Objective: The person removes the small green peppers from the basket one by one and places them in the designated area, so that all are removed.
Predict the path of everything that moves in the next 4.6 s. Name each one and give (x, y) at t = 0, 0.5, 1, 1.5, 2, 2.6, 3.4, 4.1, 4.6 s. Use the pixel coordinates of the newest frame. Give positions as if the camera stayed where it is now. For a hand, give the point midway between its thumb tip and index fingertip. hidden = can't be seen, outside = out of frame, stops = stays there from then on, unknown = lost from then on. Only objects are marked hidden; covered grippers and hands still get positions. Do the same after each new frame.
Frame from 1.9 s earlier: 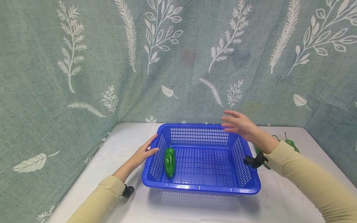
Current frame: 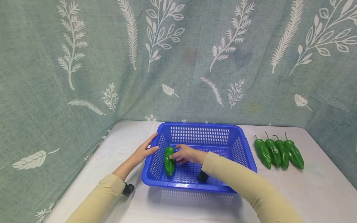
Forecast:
green pepper: (170, 161) (167, 165) (166, 166) (165, 165) (170, 163) (182, 158) (202, 152) (232, 143) (256, 142)
right hand: (166, 153) (164, 156) (162, 159) (160, 158) (164, 153) (176, 147) (197, 139) (227, 129) (251, 127)

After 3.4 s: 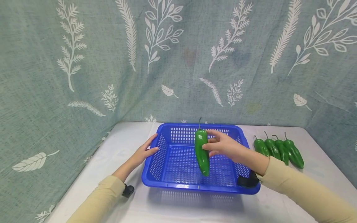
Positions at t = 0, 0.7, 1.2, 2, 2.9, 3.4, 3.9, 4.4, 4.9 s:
green pepper: (202, 152) (231, 143) (255, 142) (284, 134) (305, 134) (307, 141) (305, 146) (305, 151) (303, 154)
right hand: (197, 139) (226, 129) (250, 127) (279, 121) (301, 124) (302, 131) (300, 138) (304, 146) (302, 150)

